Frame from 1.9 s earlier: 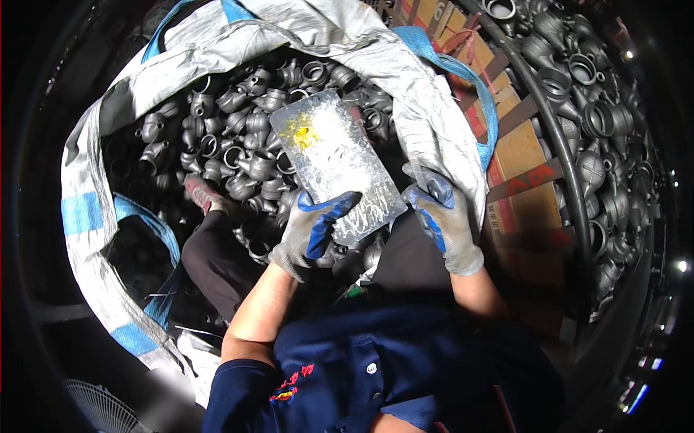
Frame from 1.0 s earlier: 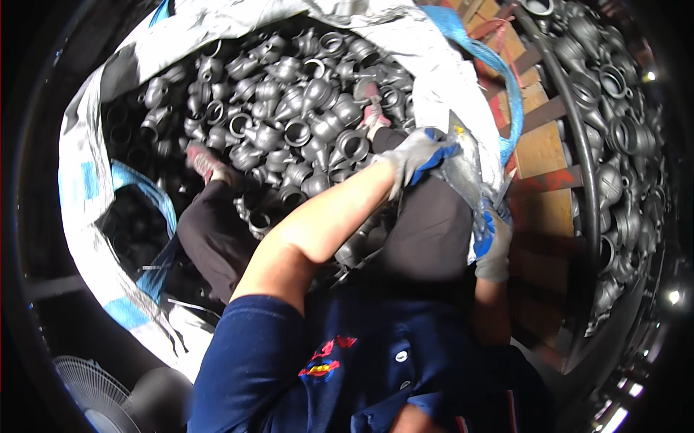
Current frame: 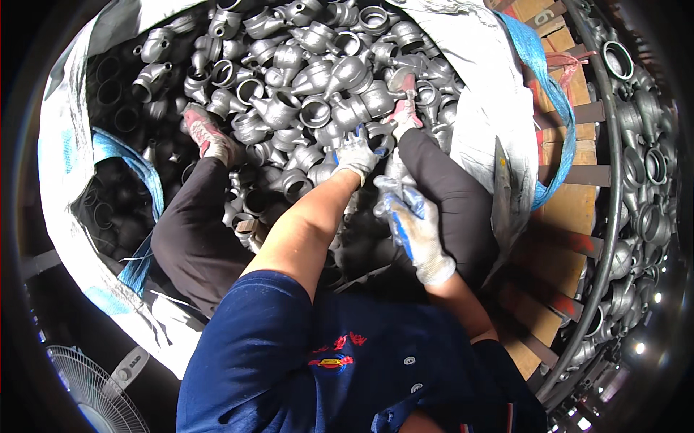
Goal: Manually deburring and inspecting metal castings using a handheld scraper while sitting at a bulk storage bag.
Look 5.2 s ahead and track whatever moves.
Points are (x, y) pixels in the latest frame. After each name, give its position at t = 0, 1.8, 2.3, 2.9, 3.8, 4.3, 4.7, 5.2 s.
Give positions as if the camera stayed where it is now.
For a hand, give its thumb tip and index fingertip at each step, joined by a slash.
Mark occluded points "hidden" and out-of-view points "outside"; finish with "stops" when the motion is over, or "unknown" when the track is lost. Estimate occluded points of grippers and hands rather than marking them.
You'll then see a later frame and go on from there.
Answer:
thin metal scraper: (395, 173) (397, 211) (395, 208) (398, 206) (366, 226) (341, 246) (332, 247) (348, 241)
gray bulb-shaped metal casting: hidden (322, 215) (321, 214) (326, 209) (308, 227) (309, 228) (306, 232) (309, 234)
left hand: (386, 149)/(359, 127) (273, 195)/(300, 181) (272, 199)/(301, 182) (270, 195)/(294, 173) (268, 189)/(286, 172) (269, 191)/(288, 176) (279, 201)/(289, 181) (274, 189)/(286, 179)
right hand: (388, 199)/(385, 180) (384, 236)/(369, 232) (373, 238)/(365, 212) (389, 220)/(377, 229) (359, 245)/(350, 238) (361, 269)/(347, 241) (365, 273)/(347, 257) (383, 262)/(368, 240)

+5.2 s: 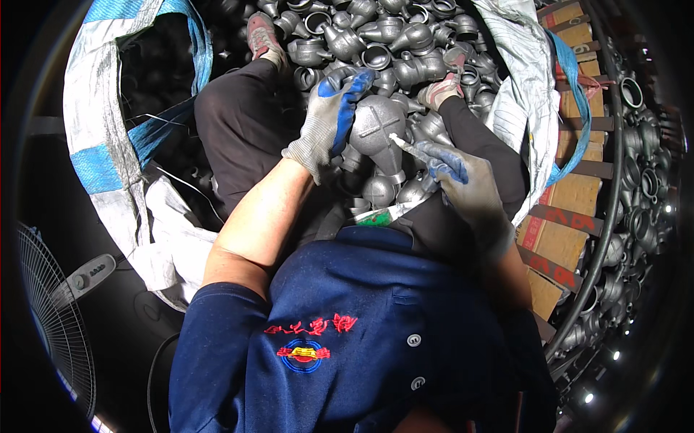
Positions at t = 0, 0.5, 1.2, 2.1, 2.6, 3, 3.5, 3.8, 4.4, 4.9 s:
thin metal scraper: (409, 148) (407, 151) (405, 148) (412, 145) (408, 148) (419, 143) (421, 121) (418, 121) (461, 134) (493, 99)
gray bulb-shaped metal casting: (378, 129) (376, 130) (374, 132) (378, 135) (377, 135) (378, 136) (382, 138) (387, 138) (394, 122) (422, 144)
left hand: (367, 74)/(373, 75) (370, 75)/(373, 77) (373, 83)/(376, 79) (382, 98)/(384, 86) (388, 141)/(386, 84) (375, 85)/(381, 87) (390, 147)/(388, 88) (390, 93)/(389, 89) (370, 91)/(379, 86) (410, 122)/(429, 126)
right hand: (437, 175)/(427, 152) (429, 177)/(419, 159) (437, 170)/(427, 149) (436, 174)/(427, 150) (438, 177)/(429, 154) (433, 170)/(427, 146) (400, 154)/(407, 122) (399, 147)/(406, 120) (444, 149)/(434, 136) (482, 122)/(465, 113)

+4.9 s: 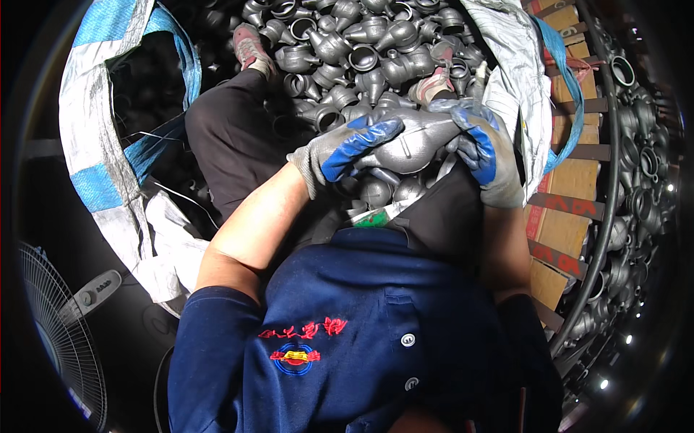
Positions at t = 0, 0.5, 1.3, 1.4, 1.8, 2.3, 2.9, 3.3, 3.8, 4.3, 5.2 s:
thin metal scraper: (478, 89) (451, 116) (407, 135) (407, 135) (408, 143) (420, 121) (413, 134) (414, 135) (455, 108) (434, 111) (452, 107)
gray bulb-shaped metal casting: (410, 141) (387, 117) (379, 110) (380, 110) (382, 109) (383, 111) (382, 113) (382, 112) (387, 115) (391, 121) (405, 154)
left hand: (394, 119)/(417, 122) (369, 106)/(390, 102) (358, 99)/(381, 98) (360, 98)/(383, 99) (363, 98)/(382, 91) (361, 93)/(383, 94) (358, 98)/(378, 94) (364, 97)/(383, 92) (366, 99)/(390, 99) (368, 101)/(394, 105) (402, 152)/(397, 134)
right hand: (469, 113)/(452, 105) (455, 147)/(455, 106) (434, 170)/(426, 146) (433, 170)/(425, 144) (433, 175)/(418, 148) (443, 154)/(441, 124) (445, 168)/(435, 141) (447, 167)/(435, 138) (434, 141)/(439, 109) (400, 132)/(422, 99) (436, 115)/(429, 111)

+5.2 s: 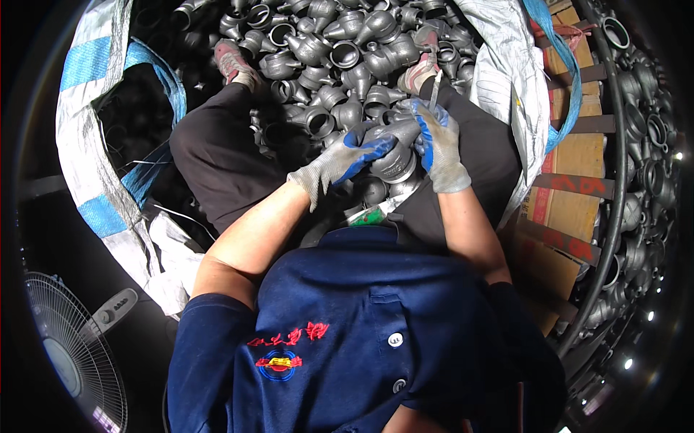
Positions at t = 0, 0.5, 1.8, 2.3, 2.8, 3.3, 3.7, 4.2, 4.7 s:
thin metal scraper: (435, 93) (437, 90) (424, 124) (592, 192) (653, 240) (675, 265) (611, 200) (409, 112) (394, 110)
gray bulb-shaped metal casting: (391, 148) (390, 144) (359, 126) (363, 133) (543, 90) (680, 223) hidden hidden hidden
left hand: (387, 147)/(383, 128) (388, 141)/(381, 114) (364, 145)/(375, 126) (366, 145)/(381, 137) (340, 106)/(359, 115) (377, 109)/(390, 120) (353, 112)/(369, 119) (287, 26)/(298, 23) (352, 101)/(356, 105)
right hand: (418, 104)/(411, 101) (417, 102)/(413, 98) (383, 139)/(392, 116) (373, 138)/(386, 110) (577, 95)/(567, 87) (678, 247)/(674, 242) (570, 156)/(561, 134) (407, 126)/(404, 112) (403, 125)/(399, 117)

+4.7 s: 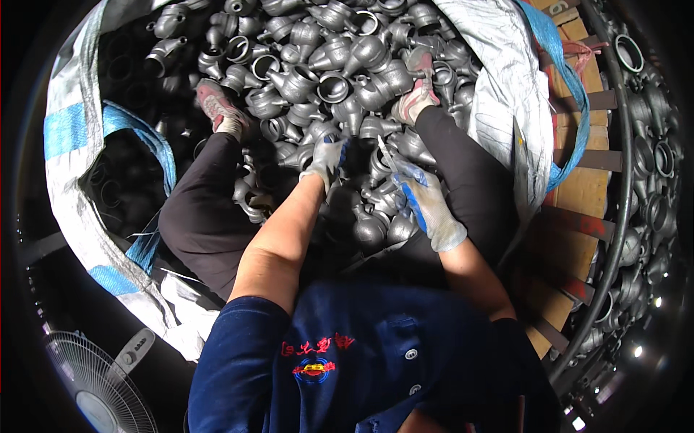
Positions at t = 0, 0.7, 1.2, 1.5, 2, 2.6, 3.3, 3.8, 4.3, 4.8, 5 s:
thin metal scraper: (387, 157) (519, 245) (487, 267) (504, 254) (505, 268) (500, 256) (485, 255) (482, 258) (487, 258) (491, 271) (493, 276)
left hand: (345, 135)/(349, 138) (332, 150)/(333, 150) (334, 153)/(333, 151) (331, 149)/(331, 148) (335, 150)/(335, 149) (333, 144)/(335, 144) (385, 128)/(386, 135) (383, 127)/(384, 133) (381, 128)/(383, 132) (335, 140)/(339, 139) (377, 137)/(385, 137)
right hand: (397, 176)/(393, 162) (515, 263)/(521, 242) (488, 283)/(491, 266) (493, 267)/(499, 253) (492, 285)/(499, 270) (496, 267)/(508, 256) (480, 258)/(480, 252) (478, 266)/(483, 250) (481, 266)/(490, 250) (470, 288)/(478, 272) (483, 291)/(489, 275)

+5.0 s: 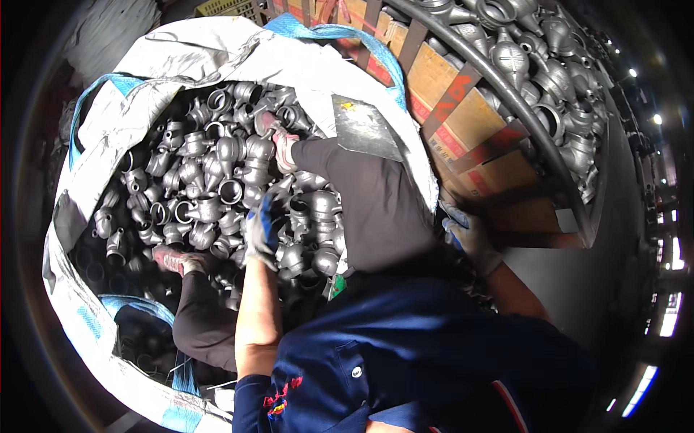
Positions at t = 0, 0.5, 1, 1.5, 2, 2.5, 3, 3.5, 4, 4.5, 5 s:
metal plate with yellow putty: (364, 128) (364, 131) (293, 184) (262, 250) (273, 247) (266, 252) (255, 248) (249, 251) (254, 250) stops
thin metal scraper: (445, 206) (430, 185) (358, 164) (300, 197) (289, 215) (296, 225) (301, 223) (288, 223) (292, 235) (292, 261) (300, 266)
left hand: (267, 198)/(277, 193) (345, 130)/(344, 121) (295, 243)/(257, 203) (284, 272)/(276, 250) (294, 274)/(285, 252) (285, 272)/(277, 251) (282, 269)/(270, 247) (275, 265)/(264, 245) (252, 259)/(259, 246) stops
right hand: (447, 223)/(442, 208) (429, 198)/(420, 189) (349, 201)/(337, 176) (315, 223)/(300, 196) (312, 226)/(294, 215) (327, 235)/(303, 224) (334, 239)/(311, 225) (313, 242)/(292, 227) (310, 249)/(293, 232) (316, 269)/(290, 259) (319, 264)/(302, 257)

